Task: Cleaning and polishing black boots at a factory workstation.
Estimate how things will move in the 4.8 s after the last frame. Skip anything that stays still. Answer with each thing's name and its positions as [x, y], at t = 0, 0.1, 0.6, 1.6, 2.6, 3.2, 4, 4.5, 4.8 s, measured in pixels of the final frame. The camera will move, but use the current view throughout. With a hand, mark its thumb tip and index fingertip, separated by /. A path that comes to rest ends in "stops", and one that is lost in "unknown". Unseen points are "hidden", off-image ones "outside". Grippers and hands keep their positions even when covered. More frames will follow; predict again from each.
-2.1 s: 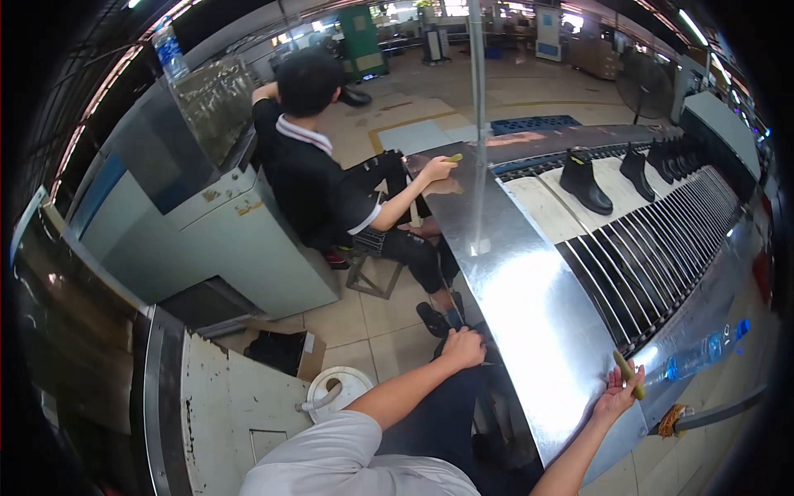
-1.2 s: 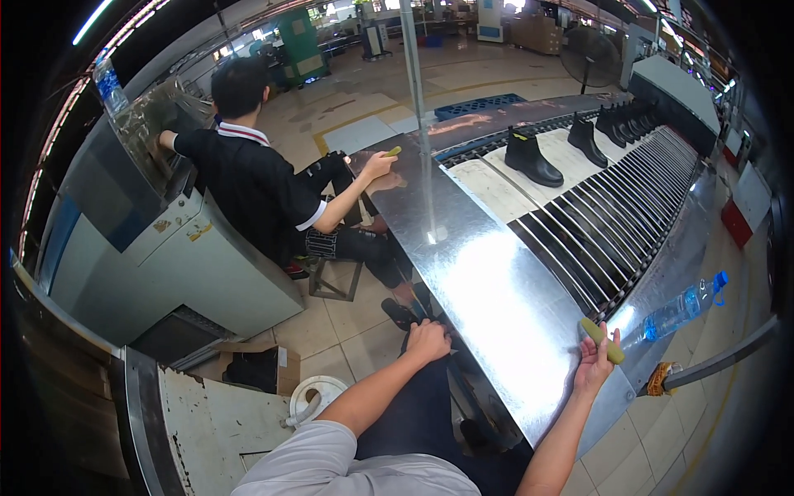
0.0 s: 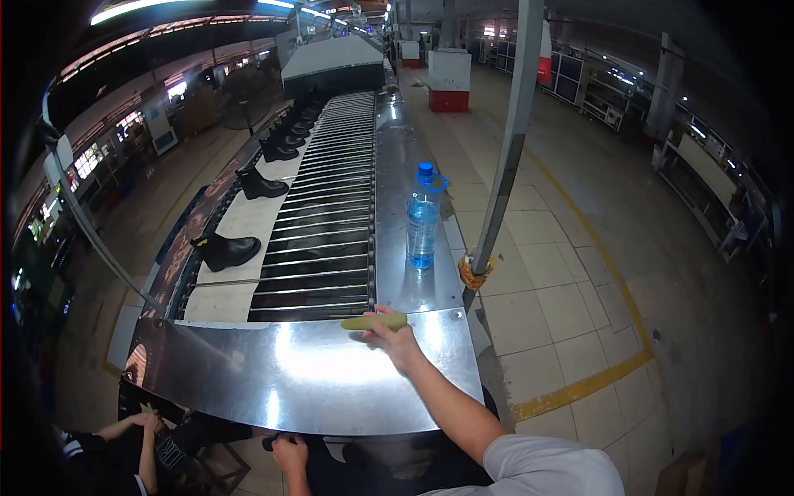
olive-yellow polishing stick: [375, 322] [370, 326] [383, 331] [375, 368] [395, 366] [387, 369] [378, 373] stops
left hand: [295, 439]/[292, 439] [295, 438]/[291, 438] [290, 436]/[286, 439] [288, 423]/[282, 429] [283, 423]/[278, 429] [286, 425]/[284, 436] [284, 423]/[279, 425] stops
right hand: [376, 320]/[377, 307] [377, 320]/[374, 309] [380, 316]/[369, 310] [364, 373]/[359, 359] [379, 373]/[376, 358] [384, 398]/[378, 390] [376, 416]/[371, 386] [377, 419]/[375, 390] [379, 420]/[375, 391]

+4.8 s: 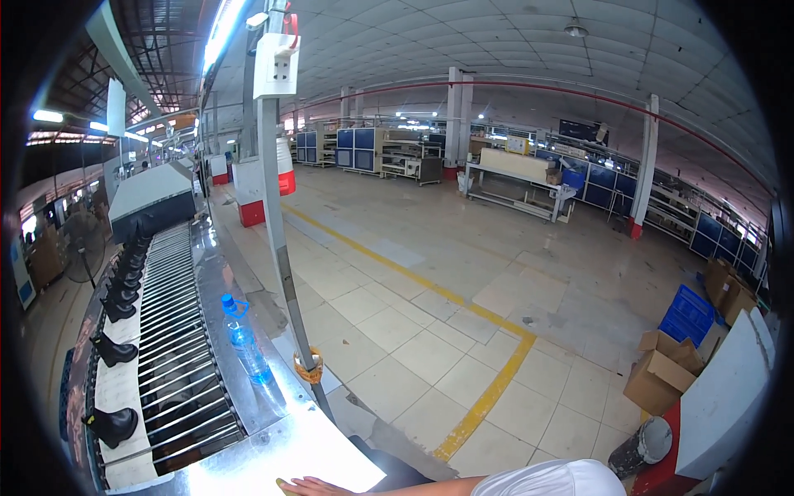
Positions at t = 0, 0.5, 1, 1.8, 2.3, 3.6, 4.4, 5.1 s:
olive-yellow polishing stick: [284, 486] [286, 489] [287, 490] outside [279, 480] stops
right hand: outside outside outside outside/[280, 493] [275, 488]/[262, 472] stops

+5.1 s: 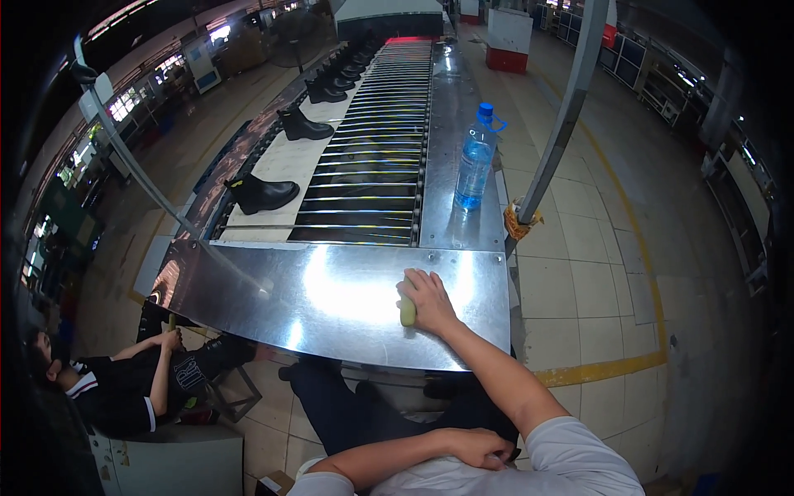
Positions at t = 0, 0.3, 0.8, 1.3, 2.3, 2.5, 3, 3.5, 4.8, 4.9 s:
olive-yellow polishing stick: [408, 304] [417, 303] [368, 251] [366, 244] [365, 259] [368, 256] [367, 245] [366, 242] [422, 247] [411, 247]
black ankle boot: [261, 195] [261, 195] [261, 195] [261, 195] [263, 204] [271, 203] [269, 220] [336, 330] [379, 323] [379, 323]
left hand: [498, 465]/[497, 459] [387, 344]/[387, 345] [255, 281]/[260, 282] [255, 213]/[242, 218] [260, 187]/[230, 213] [256, 190]/[246, 202] [237, 223]/[254, 212] [296, 332]/[331, 304] [364, 320]/[370, 316] [365, 321]/[370, 317]
right hand: [401, 304]/[402, 287] [405, 304]/[409, 286] [353, 255]/[357, 241] [355, 249]/[354, 249] [354, 263]/[354, 255] [352, 263]/[353, 254] [359, 244]/[352, 247] [359, 240]/[354, 245] [428, 220]/[415, 233] [410, 221]/[401, 237]

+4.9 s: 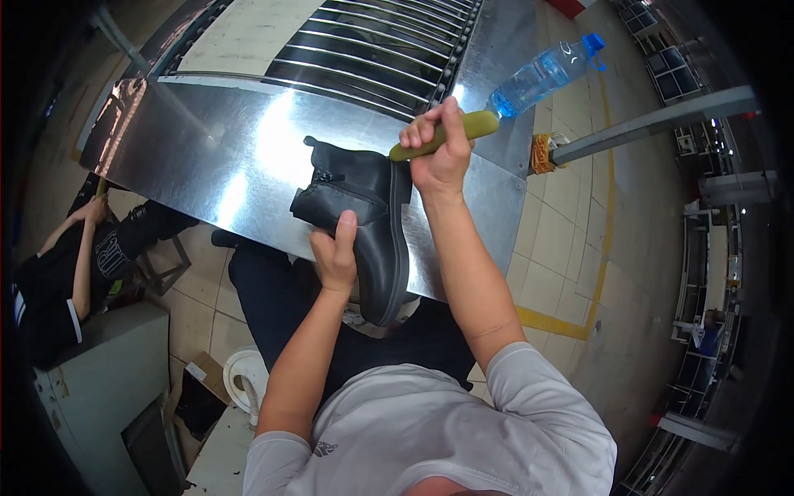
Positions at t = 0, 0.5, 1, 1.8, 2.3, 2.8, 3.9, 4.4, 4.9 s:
olive-yellow polishing stick: [444, 136] [439, 163] [439, 178] [442, 325] [474, 262] [387, 215] [470, 229] [460, 218] [423, 192]
black ankle boot: [365, 221] [362, 218] [358, 220] [367, 227] [306, 279] [303, 293] [384, 249] [383, 262] [364, 269]
left hand: [346, 215]/[349, 207] [348, 214]/[355, 205] [347, 214]/[353, 209] [352, 206]/[357, 204] [294, 303]/[277, 272] [313, 324]/[286, 273] [336, 266]/[357, 228] [343, 276]/[349, 249] [355, 295]/[360, 270]
right hand: [457, 103]/[435, 118] [442, 129]/[426, 149] [435, 147]/[426, 166] [441, 309]/[416, 275] [465, 237]/[446, 239] [380, 178]/[370, 205] [474, 194]/[461, 215] [457, 186]/[444, 208] [400, 165]/[400, 187]

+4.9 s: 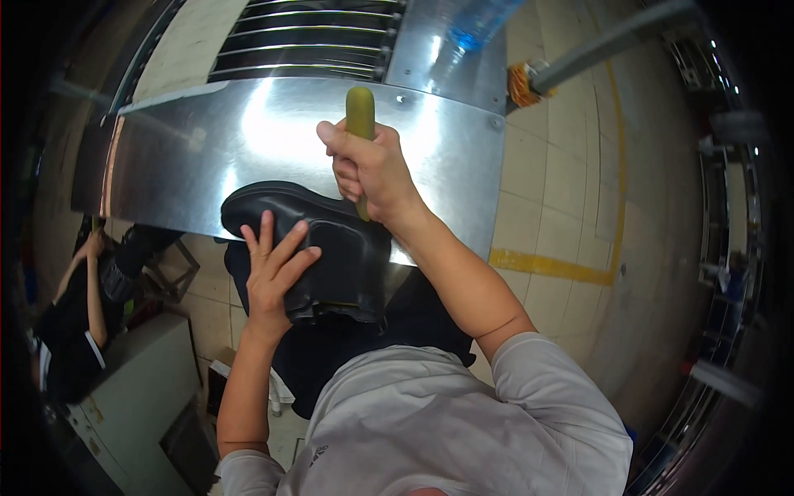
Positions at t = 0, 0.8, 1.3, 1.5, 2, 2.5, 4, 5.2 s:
olive-yellow polishing stick: [361, 151] [207, 154] [232, 100] [408, 74] [501, 187] [490, 199] [486, 193] [446, 132]
black ankle boot: [316, 248] [330, 233] [332, 220] [335, 192] [312, 202] [344, 192] stops
left hand: [319, 275]/[317, 249] [331, 277]/[344, 257] [332, 260]/[339, 224] [336, 224]/[315, 169] [363, 274]/[305, 234] [422, 245]/[439, 192] [438, 236]/[421, 198] [306, 209]/[297, 209]
right hand: [325, 129]/[336, 152] [179, 163]/[202, 161] [199, 102]/[216, 100] [371, 45]/[386, 54] [493, 150]/[486, 150] [496, 164]/[481, 169] [485, 165]/[475, 176] [431, 110]/[431, 116]

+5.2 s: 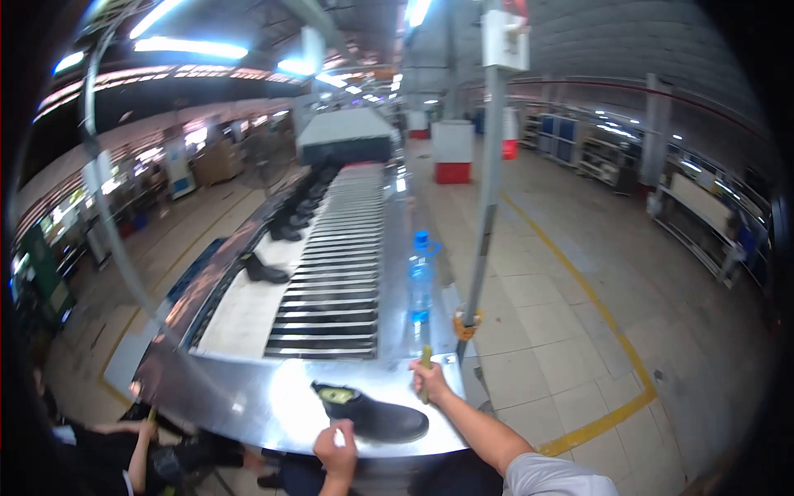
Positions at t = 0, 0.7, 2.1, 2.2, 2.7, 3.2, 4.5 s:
olive-yellow polishing stick: [426, 373] [423, 365] [406, 360] [407, 362] [410, 367] [417, 362] [404, 352]
right hand: [412, 363]/[414, 367] [406, 358]/[409, 363] [391, 350]/[391, 354] [390, 357]/[390, 361] [395, 361]/[395, 365] [403, 354]/[402, 356] [401, 348]/[394, 342]

